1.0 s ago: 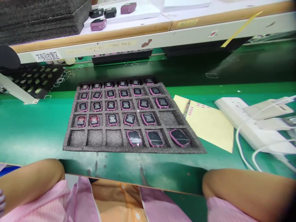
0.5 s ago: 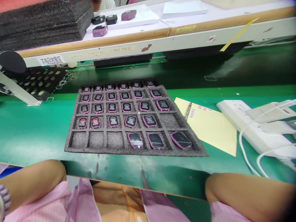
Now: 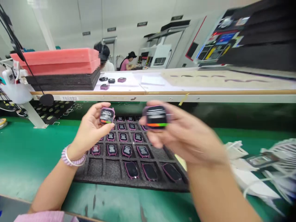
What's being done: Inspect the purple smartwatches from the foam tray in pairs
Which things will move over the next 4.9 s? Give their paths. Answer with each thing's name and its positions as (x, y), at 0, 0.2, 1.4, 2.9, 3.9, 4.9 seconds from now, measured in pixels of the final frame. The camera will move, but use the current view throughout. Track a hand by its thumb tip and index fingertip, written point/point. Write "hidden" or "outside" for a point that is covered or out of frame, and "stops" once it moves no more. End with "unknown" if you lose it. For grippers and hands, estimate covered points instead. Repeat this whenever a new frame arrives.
purple smartwatch: (107, 115) (114, 118) (118, 120) (109, 77) (110, 112) hidden
purple smartwatch: (156, 117) (131, 118) (135, 120) (146, 75) (127, 114) hidden
left hand: (116, 124)/(109, 105) (122, 126)/(116, 109) (120, 124)/(120, 110) (116, 84)/(110, 64) (117, 116)/(111, 102) unknown
right hand: (148, 124)/(137, 108) (133, 125)/(126, 110) (132, 126)/(129, 112) (143, 83)/(141, 66) (126, 116)/(123, 106) unknown

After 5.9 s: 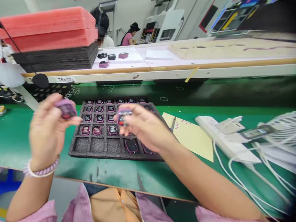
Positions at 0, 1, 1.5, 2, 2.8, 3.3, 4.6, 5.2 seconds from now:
purple smartwatch: (66, 109) (81, 144) (84, 143) stops
purple smartwatch: (124, 117) (96, 144) stops
purple smartwatch: (131, 146) hidden hidden (119, 108) (104, 93) (103, 94) (89, 85) (88, 78)
purple smartwatch: (147, 149) (147, 149) (143, 140) (139, 130) (121, 94) (131, 86) (139, 83) (141, 82)
left hand: (63, 108)/(62, 98) (86, 146)/(84, 129) (138, 151)/(129, 142) (124, 107)/(123, 104) (113, 94)/(108, 85) (111, 97)/(106, 84) (101, 88)/(95, 75) (101, 83)/(94, 72)
right hand: (123, 118)/(121, 109) (101, 147)/(98, 132) (144, 143)/(154, 145) (134, 131)/(133, 132) (122, 96)/(117, 91) (135, 89)/(125, 83) (143, 90)/(126, 79) (136, 91)/(132, 76)

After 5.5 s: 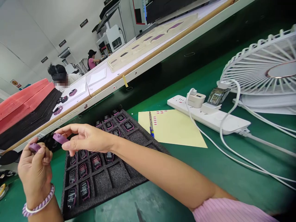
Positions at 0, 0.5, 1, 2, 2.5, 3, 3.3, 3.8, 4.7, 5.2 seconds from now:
purple smartwatch: (35, 148) (36, 149) (37, 149) (57, 142) (68, 143) (67, 146) (67, 146) (66, 147) (67, 148) (61, 148)
purple smartwatch: (61, 139) (60, 142) (60, 144) (72, 138) (73, 137) (72, 140) stops
left hand: (47, 145)/(38, 139) (49, 147)/(40, 138) (50, 147)/(41, 139) (63, 141)/(56, 133) (63, 143)/(67, 133) (65, 147)/(67, 139) (67, 150)/(67, 138) (68, 148)/(68, 139) (60, 146)/(68, 138) (67, 147)/(63, 136)
right hand: (60, 149)/(53, 138) (60, 154)/(50, 140) (60, 155)/(50, 141) (72, 137)/(65, 133) (67, 137)/(71, 130) (67, 145)/(71, 133) (66, 145)/(71, 132) (69, 148)/(70, 133) (66, 139)/(72, 131) (64, 139)/(72, 131)

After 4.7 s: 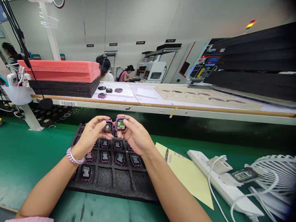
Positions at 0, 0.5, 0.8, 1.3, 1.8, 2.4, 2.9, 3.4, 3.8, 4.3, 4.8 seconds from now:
purple smartwatch: (108, 126) (100, 123) (99, 122) (101, 123) (101, 123) (100, 123) (100, 123) (100, 123) (101, 122) (102, 122) (104, 123)
left hand: (108, 122)/(109, 119) (108, 126)/(105, 115) (105, 125)/(103, 115) (107, 126)/(105, 115) (108, 126)/(107, 115) (109, 126)/(105, 115) (110, 125)/(105, 114) (109, 124)/(105, 114) (106, 118)/(103, 113) (100, 116)/(103, 116) (102, 118)/(106, 116)
right hand: (122, 120)/(118, 116) (123, 119)/(118, 117) (123, 119)/(117, 116) (125, 118)/(118, 116) (124, 119)/(117, 117) (126, 118)/(117, 117) (129, 116)/(118, 115) stops

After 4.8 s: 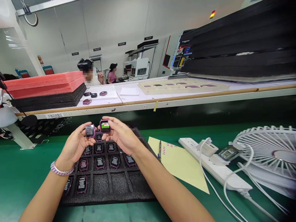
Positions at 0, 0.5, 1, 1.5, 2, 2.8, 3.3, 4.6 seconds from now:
left hand: (87, 126)/(92, 123) (88, 126)/(92, 124) (88, 126)/(92, 124) (87, 126)/(92, 124) (92, 132)/(90, 123) (92, 135)/(90, 124) (89, 128)/(91, 124) (93, 133)/(92, 125)
right hand: (107, 120)/(102, 119) (105, 124)/(102, 120) (105, 124)/(101, 120) (105, 125)/(101, 121) (102, 132)/(101, 122) stops

